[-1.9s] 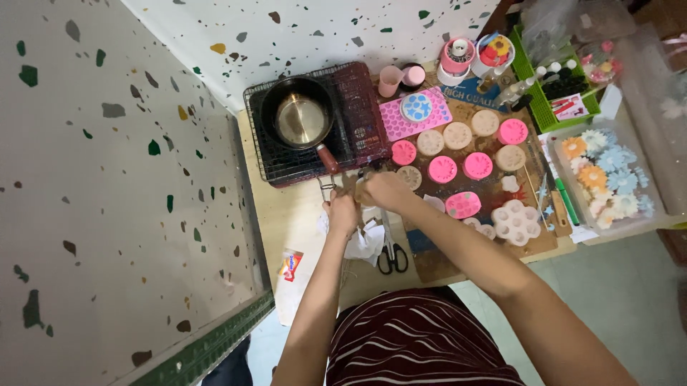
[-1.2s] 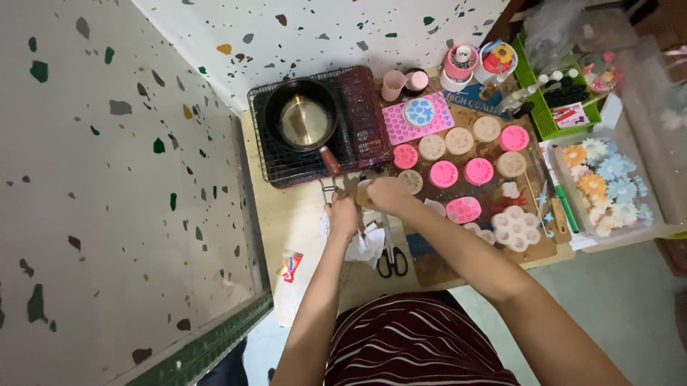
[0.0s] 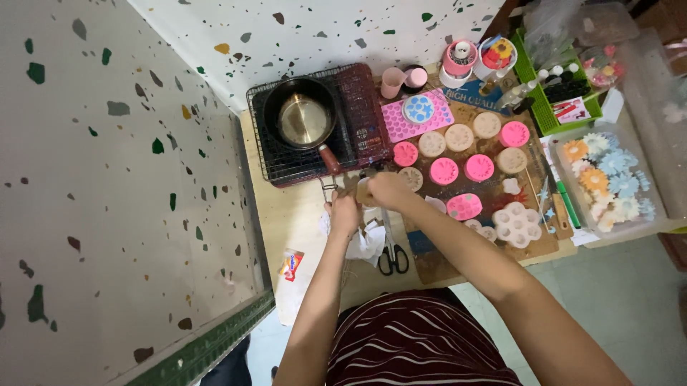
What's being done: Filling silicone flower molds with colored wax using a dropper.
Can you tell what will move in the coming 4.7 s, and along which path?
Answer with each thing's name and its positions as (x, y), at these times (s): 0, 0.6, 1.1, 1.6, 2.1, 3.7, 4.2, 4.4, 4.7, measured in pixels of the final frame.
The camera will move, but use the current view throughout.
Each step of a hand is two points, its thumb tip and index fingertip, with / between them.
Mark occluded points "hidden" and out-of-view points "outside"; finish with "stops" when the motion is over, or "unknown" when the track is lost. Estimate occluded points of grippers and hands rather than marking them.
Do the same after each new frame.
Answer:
left hand: (358, 203)/(357, 184) (359, 206)/(356, 179) (358, 206)/(356, 185) (359, 206)/(356, 183) (358, 206)/(356, 186) (564, 327)/(564, 301) unknown

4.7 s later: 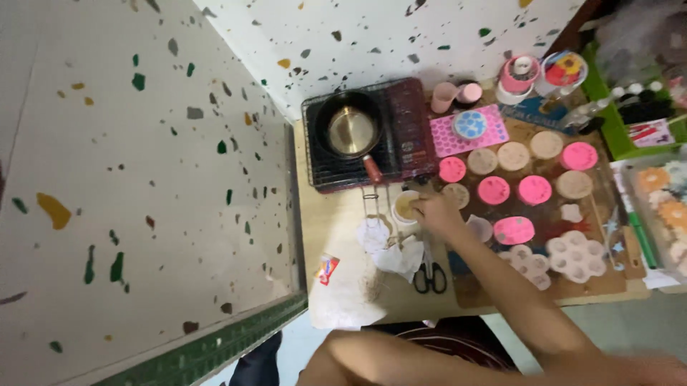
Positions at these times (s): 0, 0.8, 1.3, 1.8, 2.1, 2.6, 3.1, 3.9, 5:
left hand: (590, 360)/(589, 319) (410, 231)/(401, 224) (404, 223)/(394, 216) (407, 223)/(388, 222) (408, 225)/(389, 216) (406, 225)/(392, 207) stops

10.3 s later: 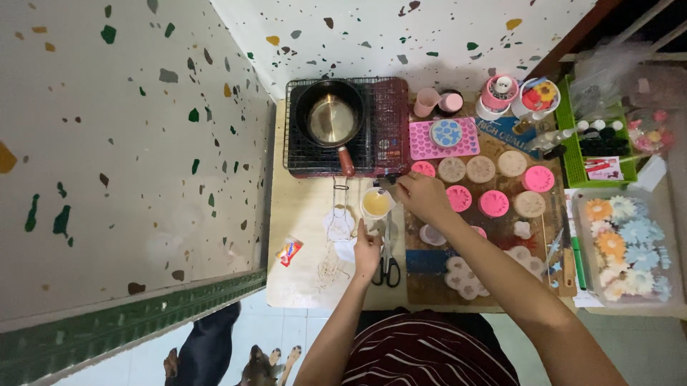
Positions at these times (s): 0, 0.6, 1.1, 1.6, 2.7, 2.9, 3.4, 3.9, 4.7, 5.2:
small metal stirring spoon: (388, 188) hidden hidden hidden hidden hidden hidden hidden hidden (410, 217)
left hand: (376, 237)/(358, 219) (380, 258)/(372, 242) (378, 265)/(376, 250) (377, 268)/(379, 258) (377, 268)/(379, 259) (377, 268)/(379, 260) (371, 266)/(375, 257) (371, 265)/(375, 258) (371, 267)/(375, 259) (383, 267)/(386, 259)
right hand: (398, 188)/(400, 183) (383, 213)/(383, 210) (377, 209)/(378, 206) (369, 212)/(372, 211) (375, 205)/(374, 205) (374, 203)/(376, 204) (372, 206)/(376, 206) (373, 203)/(380, 205) (385, 207)/(387, 205) (425, 235)/(425, 225)

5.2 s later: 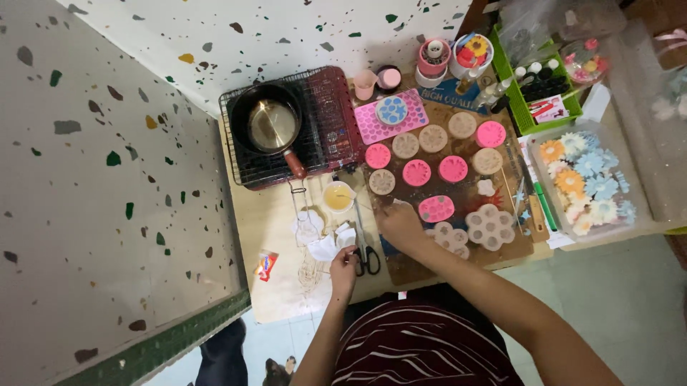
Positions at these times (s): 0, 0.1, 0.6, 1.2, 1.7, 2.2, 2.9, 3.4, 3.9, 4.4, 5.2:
white cup of yellow wax: (338, 197) (338, 197) (338, 197) (338, 197) (332, 189) (330, 189) (327, 194) (324, 195) (323, 194) (370, 216) (409, 227)
small metal stirring spoon: (363, 204) (364, 202) (421, 196) (424, 190) stops
left hand: (354, 256)/(356, 247) (357, 256)/(358, 247) (349, 257)/(349, 249) (324, 207)/(322, 190) (320, 210)/(325, 189) (330, 180)/(329, 181) (328, 210)/(328, 217) (335, 233)/(337, 232) (333, 272)/(336, 267) (345, 250)/(347, 249) (406, 266)/(402, 236)
right hand: (380, 218)/(378, 208) (383, 221)/(382, 217) (444, 199)/(444, 199) (422, 224)/(425, 209) (396, 222)/(409, 200) (345, 204)/(349, 212) (342, 185)/(346, 185) (338, 221)/(347, 193) (326, 221)/(337, 192) (367, 244)/(390, 215) (400, 251)/(422, 234)

